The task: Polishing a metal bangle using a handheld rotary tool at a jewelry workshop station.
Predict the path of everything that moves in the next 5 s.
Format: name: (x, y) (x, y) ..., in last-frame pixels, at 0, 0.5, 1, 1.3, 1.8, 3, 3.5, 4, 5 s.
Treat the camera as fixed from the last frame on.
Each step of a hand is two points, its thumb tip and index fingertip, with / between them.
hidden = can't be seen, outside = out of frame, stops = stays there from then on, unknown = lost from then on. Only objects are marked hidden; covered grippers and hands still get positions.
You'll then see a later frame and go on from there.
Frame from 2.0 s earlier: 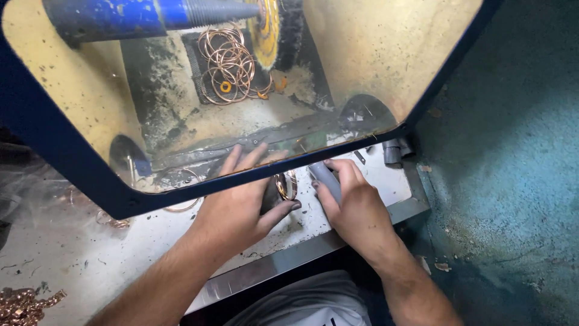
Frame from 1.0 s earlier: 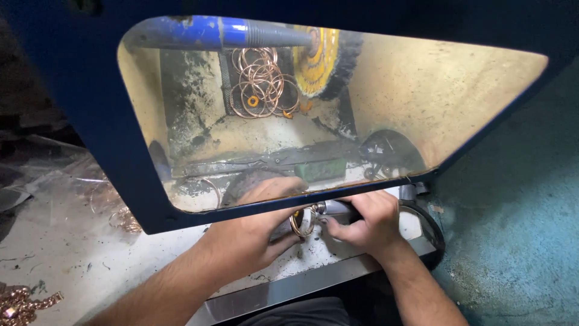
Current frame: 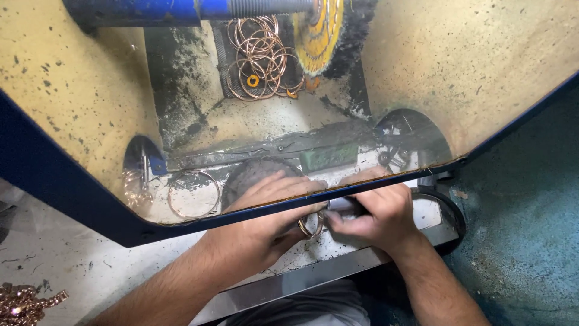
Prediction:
left hand: (309, 233)/(326, 200) (308, 235)/(325, 199) (311, 233)/(323, 199) (309, 233)/(323, 200) (311, 235)/(317, 184) (303, 237)/(323, 200) (303, 237)/(321, 200) (317, 247)/(323, 199) (310, 239)/(323, 203)
right hand: (326, 207)/(339, 191) (328, 211)/(341, 193) (324, 212)/(341, 194) (327, 207)/(342, 188) (327, 208)/(346, 183) (327, 214)/(340, 198) (328, 208)/(340, 192) (333, 208)/(351, 187) (328, 211)/(337, 196)

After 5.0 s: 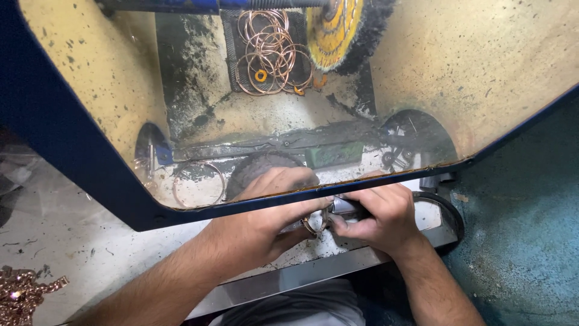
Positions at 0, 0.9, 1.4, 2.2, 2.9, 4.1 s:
gray handheld rotary tool: (347, 206) (349, 201) (348, 206) (348, 201) (375, 192) (346, 205)
rose-gold metal bangle: (315, 221) (315, 219) (315, 220) (315, 218) (312, 206) (311, 217)
left hand: (316, 234)/(330, 199) (316, 232)/(330, 197) (316, 232)/(330, 197) (316, 233)/(329, 197) (313, 227)/(322, 169) (311, 233)/(317, 194)
right hand: (332, 209)/(343, 194) (330, 205)/(345, 190) (334, 207)/(345, 196) (330, 205)/(346, 187) (347, 199)/(386, 179) (331, 207)/(345, 193)

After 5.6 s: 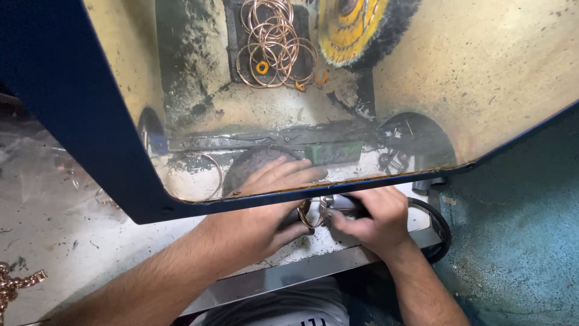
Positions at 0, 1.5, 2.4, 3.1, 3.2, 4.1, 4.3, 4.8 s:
gray handheld rotary tool: (346, 203) (351, 202) (370, 239) (369, 229) (374, 239) (349, 216) (343, 211) (338, 206)
rose-gold metal bangle: (312, 212) (313, 214) (326, 225) (300, 227) (305, 216) (292, 218) stops
left hand: (310, 230)/(322, 179) (312, 230)/(324, 185) (293, 216)/(315, 189) (284, 194)/(329, 175) (298, 194)/(317, 165) (298, 184)/(306, 181) (294, 181)/(298, 189) (291, 179)/(298, 187)
right hand: (332, 207)/(347, 191) (336, 206)/(349, 188) (338, 240)/(345, 227) (353, 233)/(371, 212) (344, 244)/(370, 209) (337, 220)/(351, 203) (324, 220)/(335, 197) (324, 210)/(331, 194)

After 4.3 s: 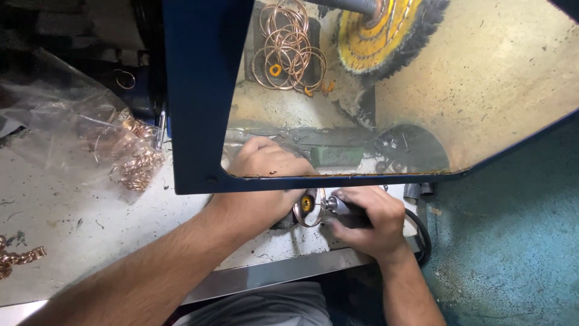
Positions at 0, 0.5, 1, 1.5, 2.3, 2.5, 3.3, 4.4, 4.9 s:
gray handheld rotary tool: (346, 210) (342, 205) (362, 210) (399, 212) (406, 209) (403, 207) (398, 206) stops
rose-gold metal bangle: (310, 206) (310, 206) (312, 203) (307, 212) (215, 163) (217, 163) hidden (215, 165) (215, 165)
left hand: (308, 175)/(311, 184) (305, 174)/(311, 182) (307, 178)/(309, 178) (306, 202)/(312, 191) (221, 216)/(225, 187) (238, 208)/(237, 182) (271, 87)/(264, 84) (328, 225)/(331, 172) (329, 215)/(343, 161)
right hand: (328, 218)/(341, 197) (329, 209)/(336, 193) (338, 215)/(358, 198) (376, 204)/(402, 204) (394, 205)/(412, 200) (390, 202)/(409, 199) (382, 199)/(404, 195) (383, 202)/(411, 199) (380, 200)/(407, 195)

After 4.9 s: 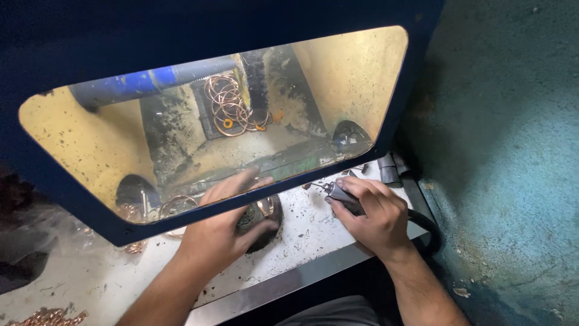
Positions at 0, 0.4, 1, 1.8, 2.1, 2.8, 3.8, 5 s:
gray handheld rotary tool: (343, 195) (352, 190) (320, 198) (329, 205) (322, 203) (310, 207) stops
rose-gold metal bangle: (265, 208) (268, 210) (281, 206) (274, 215) stops
left hand: (272, 225)/(264, 177) (272, 232)/(267, 183) (288, 227)/(284, 186) (277, 235)/(283, 196) (277, 235)/(274, 200) (277, 233)/(274, 190) stops
right hand: (331, 197)/(343, 184) (344, 198)/(349, 176) (313, 209)/(324, 189) (321, 209)/(326, 192) (310, 211)/(316, 194) (302, 211)/(308, 195) (297, 211)/(303, 194) (296, 212)/(306, 195)

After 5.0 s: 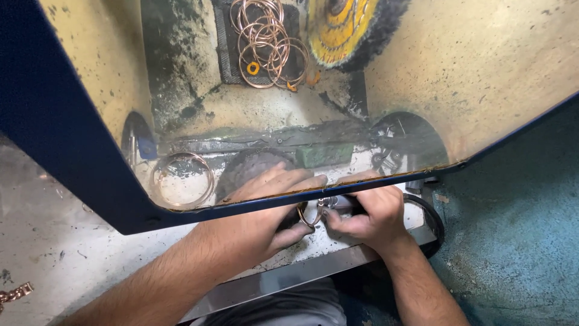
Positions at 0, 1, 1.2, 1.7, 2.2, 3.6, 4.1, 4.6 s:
gray handheld rotary tool: (342, 202) (354, 198) (348, 202) (344, 201) (343, 205) (343, 211) (397, 191) (348, 198)
rose-gold metal bangle: (309, 213) (311, 209) (312, 214) (315, 215) (316, 216) (317, 218) (313, 209) (315, 201)
left hand: (310, 230)/(321, 181) (304, 228)/(320, 190) (313, 236)/(331, 191) (309, 228)/(335, 191) (315, 229)/(334, 191) (316, 225)/(335, 203) (314, 234)/(327, 189) (317, 222)/(323, 171)
right hand: (326, 205)/(340, 187) (339, 204)/(353, 185) (331, 209)/(346, 189) (327, 205)/(339, 187) (330, 209)/(342, 191) (327, 214)/(338, 196) (384, 199)/(399, 180) (338, 202)/(352, 183)

